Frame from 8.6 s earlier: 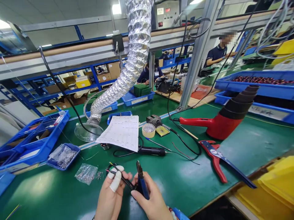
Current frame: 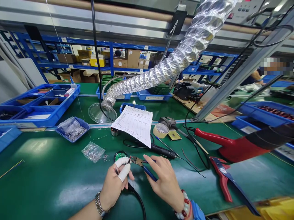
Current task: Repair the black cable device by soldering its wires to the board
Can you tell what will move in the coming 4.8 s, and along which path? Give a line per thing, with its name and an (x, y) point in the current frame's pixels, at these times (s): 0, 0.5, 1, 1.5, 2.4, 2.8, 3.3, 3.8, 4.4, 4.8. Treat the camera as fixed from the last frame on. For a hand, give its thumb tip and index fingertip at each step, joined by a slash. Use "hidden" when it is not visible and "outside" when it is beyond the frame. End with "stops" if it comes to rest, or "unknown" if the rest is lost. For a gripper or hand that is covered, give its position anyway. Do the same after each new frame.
black cable with colored wires: (139, 197) (138, 198) (138, 198) (138, 198) (146, 195) (163, 205) (163, 200) (168, 209) (153, 208) outside
blue-handled cutting pliers: (146, 167) (145, 169) (146, 171) (146, 172) (142, 175) (163, 179) (196, 170) stops
left hand: (130, 164)/(131, 161) (131, 165)/(132, 161) (131, 166)/(133, 161) (131, 166)/(133, 161) (133, 173)/(132, 167) (168, 170)/(166, 174) (182, 165)/(180, 157) (183, 169)/(181, 167) outside/(144, 194) outside
right hand: (150, 172)/(144, 156) (153, 174)/(144, 158) (153, 179)/(143, 162) (154, 180)/(144, 162) (157, 184)/(145, 164) (178, 187)/(170, 168) (204, 180)/(204, 167) (184, 165)/(180, 166) (199, 168)/(196, 169) (161, 212)/(149, 201)

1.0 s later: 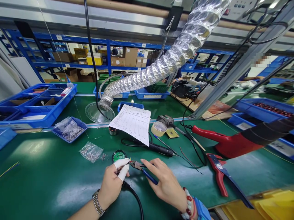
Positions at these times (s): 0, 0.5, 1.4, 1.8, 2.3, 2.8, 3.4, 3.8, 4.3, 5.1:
black cable with colored wires: (136, 197) (136, 197) (144, 193) (160, 204) (161, 198) (166, 207) (151, 206) outside outside outside
blue-handled cutting pliers: (144, 169) (145, 170) (140, 174) (162, 177) (193, 167) stops
left hand: (129, 165)/(130, 161) (129, 165)/(131, 161) (130, 172)/(130, 166) (165, 169)/(164, 172) (180, 162)/(177, 155) (181, 166)/(178, 165) outside/(142, 193) outside outside (100, 199)/(100, 183)
right hand: (152, 178)/(141, 161) (152, 178)/(142, 161) (155, 182)/(143, 163) (176, 185)/(167, 167) (201, 177)/(201, 164) (182, 163)/(177, 164) (196, 165)/(194, 166) (159, 210)/(147, 200) outside/(148, 219) (119, 195)/(115, 184)

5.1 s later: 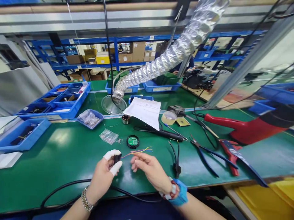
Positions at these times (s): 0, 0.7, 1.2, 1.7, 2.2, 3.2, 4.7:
black cable with colored wires: (115, 189) (125, 189) (124, 189) (111, 187) (110, 186) (112, 187) (90, 187)
round green circuit board in black housing: (133, 142) (133, 142) (133, 142) (133, 142) (133, 142) (140, 149) (140, 148)
left hand: (122, 162)/(120, 154) (128, 162)/(126, 157) (125, 162)/(129, 155) (83, 149)/(84, 143) (109, 157)/(111, 155) (117, 161)/(118, 160) (127, 173)/(128, 172)
right hand: (136, 159)/(132, 153) (149, 150)/(145, 150) (143, 155)/(141, 155) (161, 149)/(157, 150) (140, 149)/(128, 136) (138, 156)/(140, 141) (124, 166)/(123, 165)

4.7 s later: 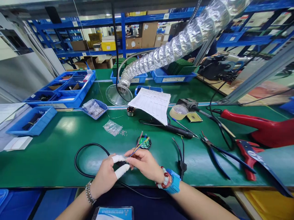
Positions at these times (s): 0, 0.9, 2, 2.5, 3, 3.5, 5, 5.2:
blue-handled cutting pliers: (215, 150) (215, 150) (213, 149) (205, 155) (154, 167) (151, 166) (152, 166) (151, 168)
left hand: (129, 166)/(130, 165) (129, 177)/(128, 168) (136, 153)/(136, 158) (136, 153)/(136, 158) (136, 154)/(136, 159) (136, 156)/(134, 162) (136, 158)/(136, 165) (138, 156)/(140, 155)
right hand: (126, 159)/(125, 158) (136, 148)/(141, 155) (216, 154)/(222, 149) (205, 161)/(212, 157) (152, 176)/(146, 160) (150, 175)/(143, 158) (150, 174)/(145, 160) (148, 174)/(144, 162)

